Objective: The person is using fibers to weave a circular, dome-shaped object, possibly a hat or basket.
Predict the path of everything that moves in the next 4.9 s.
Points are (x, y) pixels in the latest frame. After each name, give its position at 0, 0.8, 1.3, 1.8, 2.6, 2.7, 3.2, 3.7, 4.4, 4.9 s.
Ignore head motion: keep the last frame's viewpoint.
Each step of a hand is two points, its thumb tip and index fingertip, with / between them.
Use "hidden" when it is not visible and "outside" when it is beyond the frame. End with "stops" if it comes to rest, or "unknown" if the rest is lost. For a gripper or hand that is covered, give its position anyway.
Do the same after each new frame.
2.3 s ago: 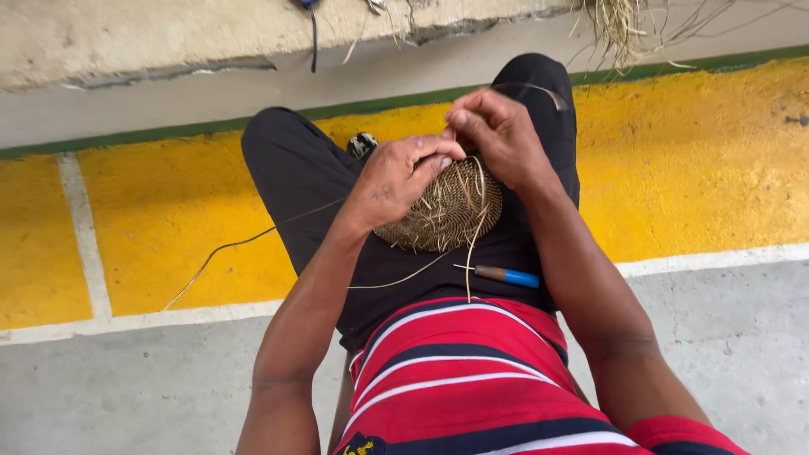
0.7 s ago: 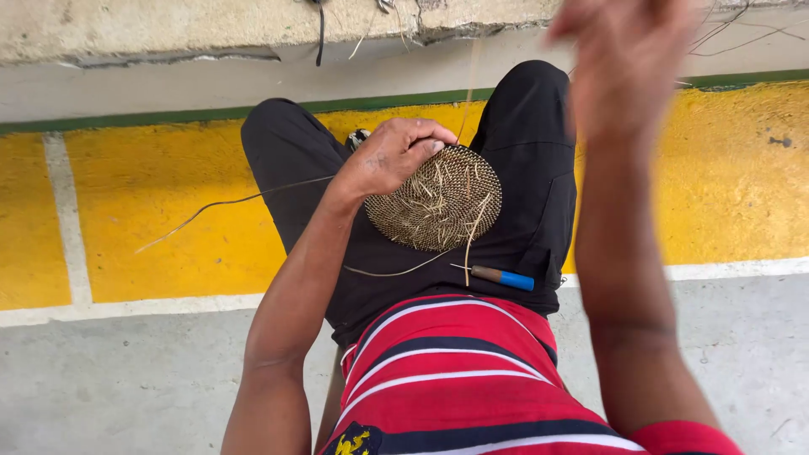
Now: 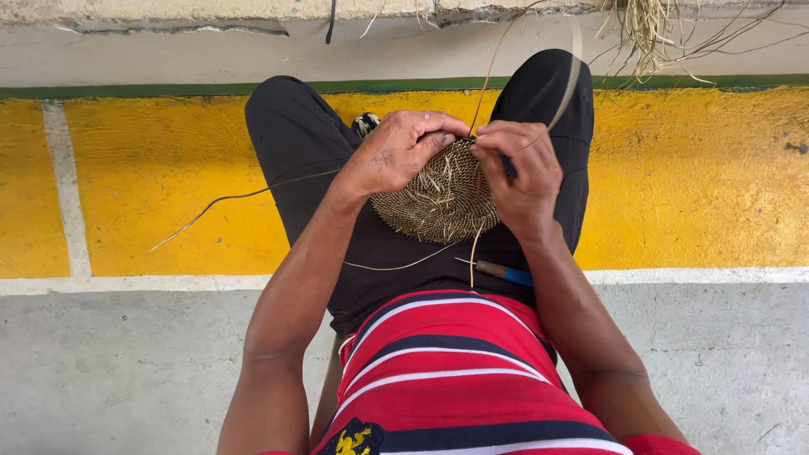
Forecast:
round woven fiber piece: (437, 191) (455, 191) (458, 189) (453, 197) (448, 190) (446, 190) (442, 192) (448, 194) stops
thin pale weaving strand: (556, 13) (490, 68) (473, 110) (575, 76) (491, 48) (479, 44) (558, 42) (518, 110) (446, 111) (466, 65)
right hand: (481, 141)/(488, 135) (507, 26)/(504, 33) (486, 56)/(476, 63) (491, 84)/(474, 89) unknown

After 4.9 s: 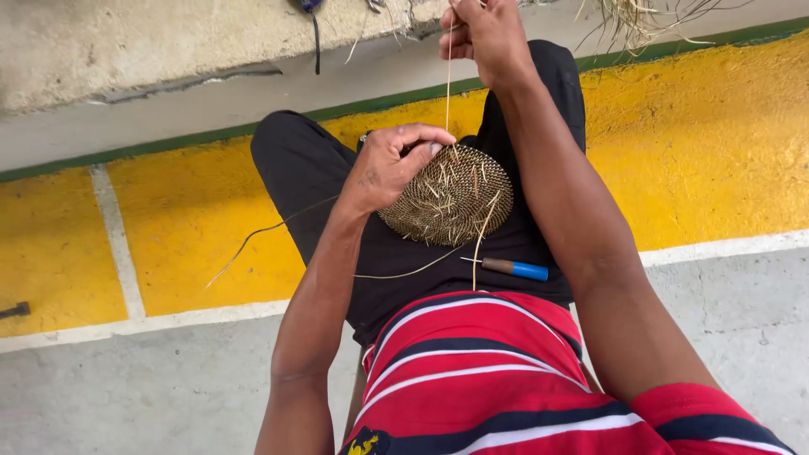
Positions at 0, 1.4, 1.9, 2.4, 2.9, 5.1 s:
thin pale weaving strand: (449, 76) (446, 78) (517, 44) (502, 35) (551, 135) hidden
left hand: (434, 152)/(448, 143) (427, 137)/(439, 135) (429, 137)/(443, 129) (430, 137)/(442, 128) (434, 166)/(449, 153) (428, 144)/(430, 127)
right hand: (449, 15)/(446, 26) outside (455, 139)/(455, 126) (448, 146)/(451, 137) (464, 175)/(464, 161) unknown

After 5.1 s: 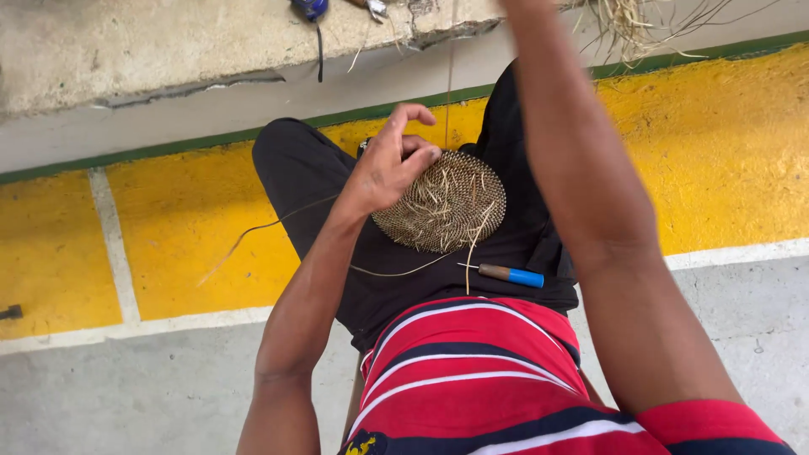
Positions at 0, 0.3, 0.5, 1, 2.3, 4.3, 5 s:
thin pale weaving strand: hidden (446, 63) (446, 70) (508, 25) (456, 200) hidden (478, 45)
left hand: (432, 149)/(434, 132) (428, 145)/(438, 142) (433, 142)/(443, 132) (433, 141)/(445, 131) (436, 158)/(449, 144) (428, 140)/(436, 133) (426, 145)/(440, 134)

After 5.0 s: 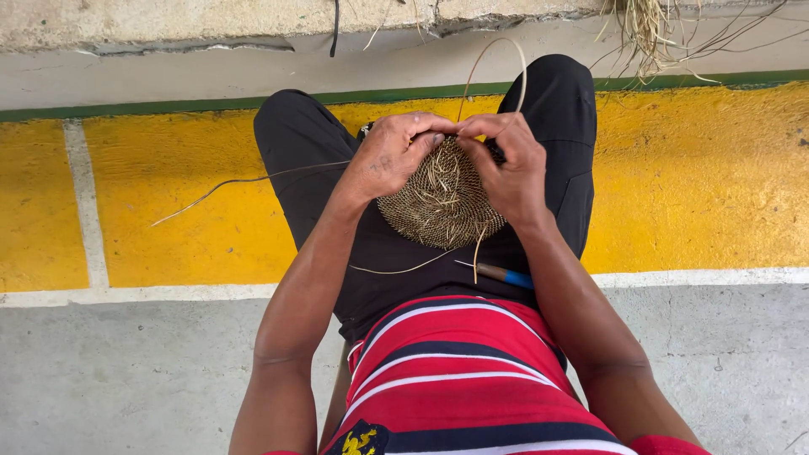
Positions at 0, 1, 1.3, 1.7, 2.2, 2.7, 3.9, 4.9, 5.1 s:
round woven fiber piece: (441, 192) (457, 193) (461, 196) (456, 197) (459, 203) (473, 209) (450, 221) (443, 222) (444, 221)
thin pale weaving strand: (508, 39) (467, 146) (467, 97) (569, 90) (460, 115) (546, 41) (473, 116) stops
long dark fiber strand: (247, 179) (247, 179) (247, 179) (247, 179) (247, 179) (275, 286) (180, 240) (281, 175) (276, 191)
left hand: (439, 136)/(454, 127) (444, 145)/(455, 135) (446, 148)/(459, 137) (444, 150)/(458, 139) (445, 155)/(457, 146) (457, 218)/(469, 183) (414, 237)/(413, 220) (430, 227)/(407, 206) (435, 230)/(404, 213)
right hand: (461, 141)/(465, 130) (476, 104)/(464, 99) (476, 30)/(462, 39) (477, 85)/(462, 86) (455, 12)/(440, 29) (484, 208)/(480, 195) (476, 221)/(464, 205) (480, 239)/(467, 225) (480, 235)/(468, 222)

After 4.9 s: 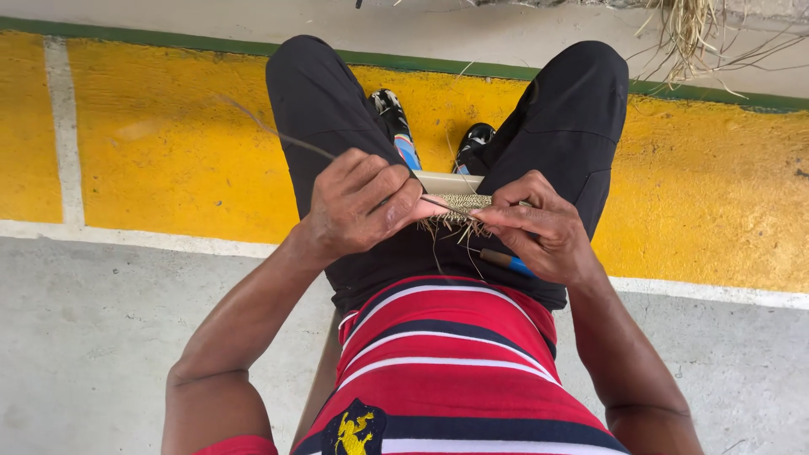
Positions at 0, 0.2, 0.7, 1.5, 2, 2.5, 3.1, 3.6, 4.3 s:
round woven fiber piece: (453, 211) (453, 210) (466, 160) (494, 117) (488, 129) (487, 144) stops
thin pale weaving strand: (531, 95) (531, 95) (567, 63) (478, 76) (439, 82) stops
long dark fiber strand: (291, 140) (283, 160) (479, 80) outside (579, 14) (625, 16) (633, 3) outside outside
left hand: (439, 216)/(420, 190) (445, 219)/(414, 197) (409, 143)/(370, 120) (502, 153)/(494, 151) (504, 182)/(494, 180) (490, 180)/(480, 181) (484, 185)/(475, 186) stops
right hand: (486, 232)/(477, 217) (486, 228)/(478, 214) (522, 158)/(523, 137) (540, 76)/(519, 69) (525, 106)/(510, 103) (558, 77)/(541, 63) (575, 52)/(563, 24) (604, 29)/(590, 11) outside

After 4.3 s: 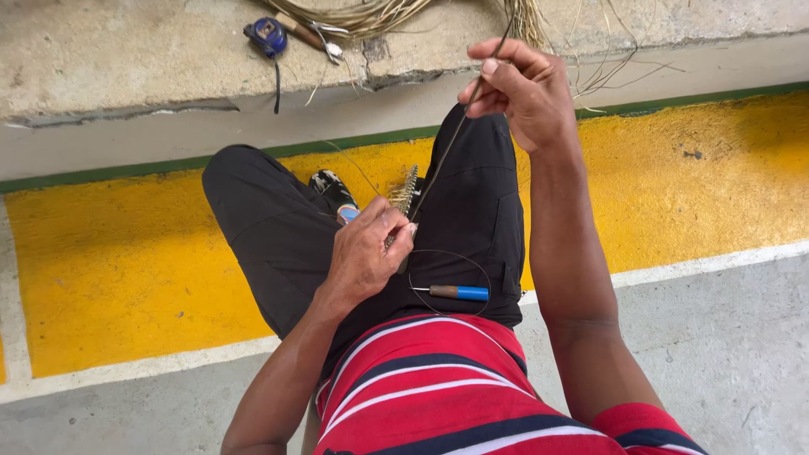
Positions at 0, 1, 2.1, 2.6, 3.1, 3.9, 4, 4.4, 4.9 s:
round woven fiber piece: (403, 200) (411, 207) (402, 204) (402, 202) (391, 202) (412, 224) (409, 244) (406, 256) (416, 258)
long dark fiber strand: (480, 82) (489, 97) (455, 149) (472, 161) (423, 120) (258, 213) (232, 228) (230, 265) (224, 243)
left hand: (410, 233)/(403, 235) (420, 239)/(412, 239) (408, 221)/(402, 214) (407, 224)/(396, 228) (405, 216)/(395, 209) (395, 230)/(384, 215) (400, 249)/(393, 231) (409, 271)/(394, 261) (411, 257)/(394, 251)
right hand: (486, 67)/(471, 56) (442, 177)/(430, 173) (444, 170)/(426, 182) (450, 187)/(430, 199) (448, 153)/(434, 151) (427, 228)/(419, 212) (429, 248)/(421, 233) (435, 268)/(433, 258) (436, 255)/(432, 246)

